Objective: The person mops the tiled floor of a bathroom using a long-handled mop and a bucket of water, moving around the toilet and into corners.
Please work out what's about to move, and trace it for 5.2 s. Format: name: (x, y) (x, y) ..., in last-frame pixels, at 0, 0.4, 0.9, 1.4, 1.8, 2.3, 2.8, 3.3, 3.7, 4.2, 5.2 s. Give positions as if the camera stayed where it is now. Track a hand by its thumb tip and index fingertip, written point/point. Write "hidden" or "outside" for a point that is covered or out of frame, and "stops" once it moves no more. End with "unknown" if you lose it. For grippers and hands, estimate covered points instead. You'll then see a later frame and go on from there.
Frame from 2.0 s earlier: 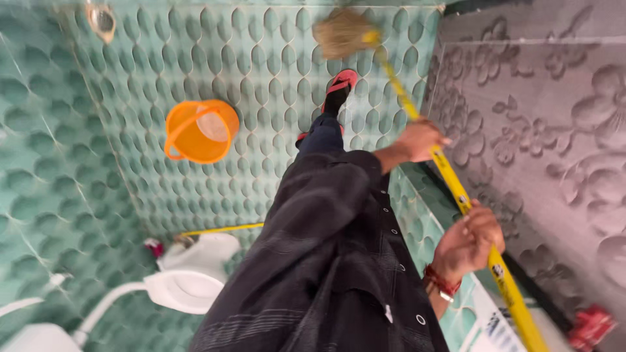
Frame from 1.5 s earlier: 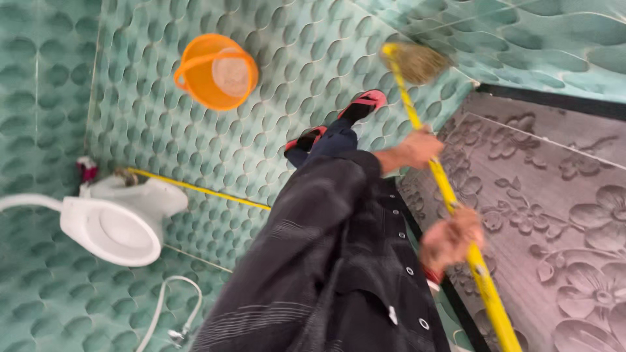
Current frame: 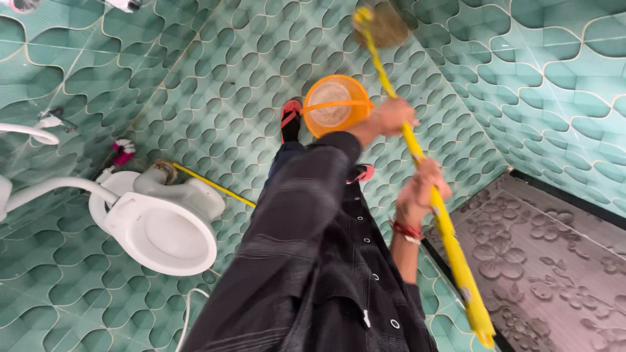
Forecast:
yellow-handled string mop: (395, 100) (301, 91) (279, 83) (311, 16) (250, 117) (251, 168) (287, 140) (161, 183) (210, 160) (295, 150) (308, 184)
left hand: (410, 130)/(405, 125) (347, 99)/(336, 104) (332, 94)/(333, 76) (376, 23)/(361, 30) (295, 107)/(291, 107) (285, 144)/(282, 151) (338, 141)/(337, 137) (209, 159)/(209, 153) (269, 135)/(265, 128) (341, 139)/(339, 136) (356, 150)/(354, 139)
right hand: (425, 173)/(422, 186) (360, 151)/(370, 158) (365, 114)/(376, 131) (357, 54)/(367, 73) (313, 114)/(324, 125) (314, 167)/(309, 168) (364, 192)/(374, 200) (176, 207)/(185, 212) (253, 194)/(264, 202) (359, 194)/(365, 203) (389, 222)/(402, 232)

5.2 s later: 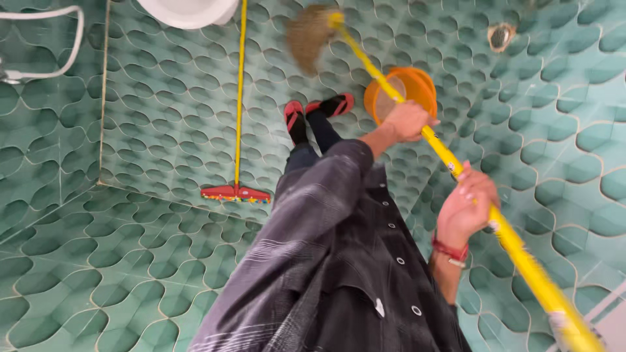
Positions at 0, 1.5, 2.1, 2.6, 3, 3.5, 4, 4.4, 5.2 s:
yellow-handled string mop: (397, 98) (477, 110) (489, 147) (480, 141) (479, 145) (479, 141) (462, 137) (389, 140) (475, 141)
left hand: (422, 131)/(433, 124) (484, 125)/(468, 129) (477, 186)/(482, 179) (473, 185)/(480, 176) (470, 188)/(476, 180) (465, 177)/(471, 174) (451, 173)/(439, 167) (399, 156)/(385, 154) (477, 174)/(474, 166)
right hand: (480, 179)/(473, 195) (551, 178)/(544, 191) (534, 212)/(519, 223) (523, 196)/(508, 208) (519, 201)/(503, 211) (519, 195)/(500, 205) (514, 210)/(500, 219) (454, 186)/(452, 197) (539, 241)/(529, 250)

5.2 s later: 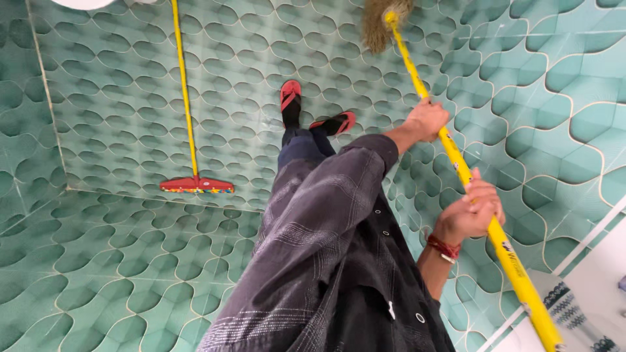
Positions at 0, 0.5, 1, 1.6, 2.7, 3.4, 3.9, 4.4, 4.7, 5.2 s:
yellow-handled string mop: (424, 96) (295, 107) (332, 106) (450, 129) (332, 206) (326, 158) (276, 164) outside outside (228, 42)
left hand: (440, 134)/(437, 125) (338, 115)/(329, 115) (376, 95)/(364, 99) (482, 131)/(479, 125) (357, 164)/(357, 164) (362, 126)/(356, 123) (287, 129)/(291, 140) outside outside outside
right hand: (483, 200)/(474, 210) (390, 132)/(393, 145) (454, 128)/(455, 144) (571, 189)/(571, 200) (413, 224)/(421, 225) (433, 178)/(441, 187) (301, 110)/(316, 117) outside outside outside

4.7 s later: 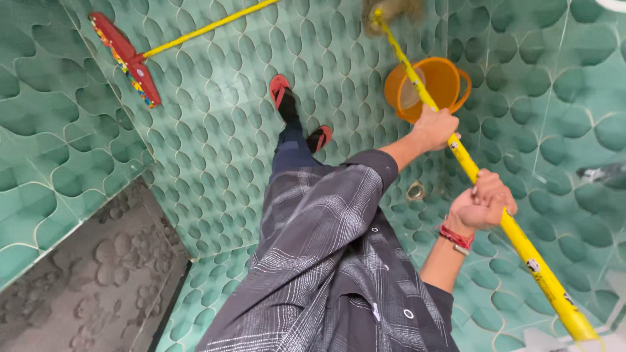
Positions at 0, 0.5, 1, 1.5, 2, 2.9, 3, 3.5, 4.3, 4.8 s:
yellow-handled string mop: (430, 104) (342, 75) outside outside outside outside outside outside outside outside
left hand: (459, 138)/(448, 131) (382, 93)/(376, 85) outside outside (256, 10)/(254, 12) outside outside (221, 2)/(221, 0) outside outside
right hand: (500, 191)/(488, 205) (465, 81)/(461, 102) outside outside outside outside outside outside outside outside

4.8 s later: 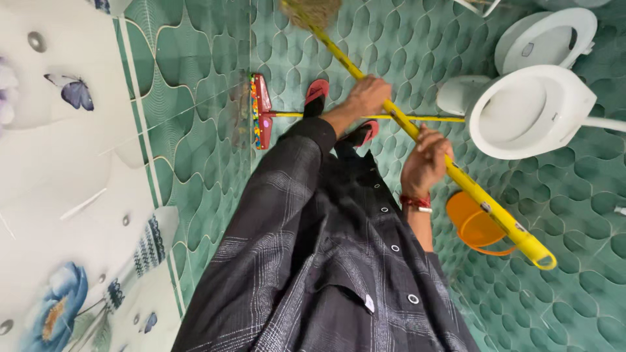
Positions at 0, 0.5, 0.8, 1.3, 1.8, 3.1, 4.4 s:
yellow-handled string mop: (362, 78) (389, 83) (442, 121) (355, 92) (421, 119) (391, 133) (369, 144)
left hand: (382, 106)/(379, 102) (426, 102)/(411, 108) (459, 155)/(462, 151) (369, 122)/(365, 115) (437, 155)/(436, 152) (422, 159)/(414, 159) (393, 148)/(392, 144)
right hand: (442, 146)/(430, 156) (462, 153)/(449, 165) (492, 223)/(476, 231) (422, 163)/(409, 174) (483, 228)/(462, 238) (470, 221)/(456, 233) (456, 191)/(452, 206)

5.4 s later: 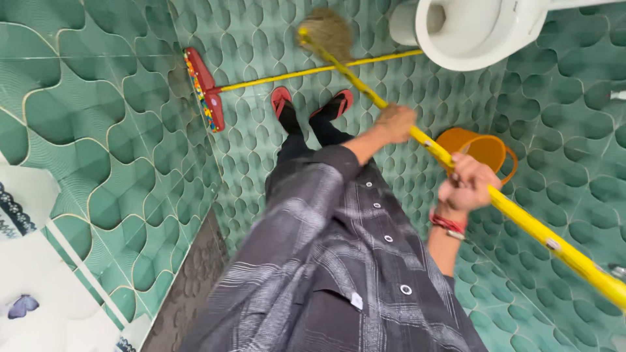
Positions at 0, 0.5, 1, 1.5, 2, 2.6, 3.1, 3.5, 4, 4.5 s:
yellow-handled string mop: (385, 108) (306, 104) (439, 18) (465, 14) outside outside outside outside outside outside
left hand: (407, 137)/(405, 128) (335, 112)/(329, 116) (445, 41)/(431, 50) (463, 55)/(446, 57) outside/(397, 7) outside outside (383, 9)/(385, 6) outside (490, 9)/(474, 13)
right hand: (480, 172)/(471, 185) (393, 125)/(391, 141) (507, 92)/(495, 109) (544, 79)/(525, 96) outside outside outside outside outside (534, 27)/(523, 48)

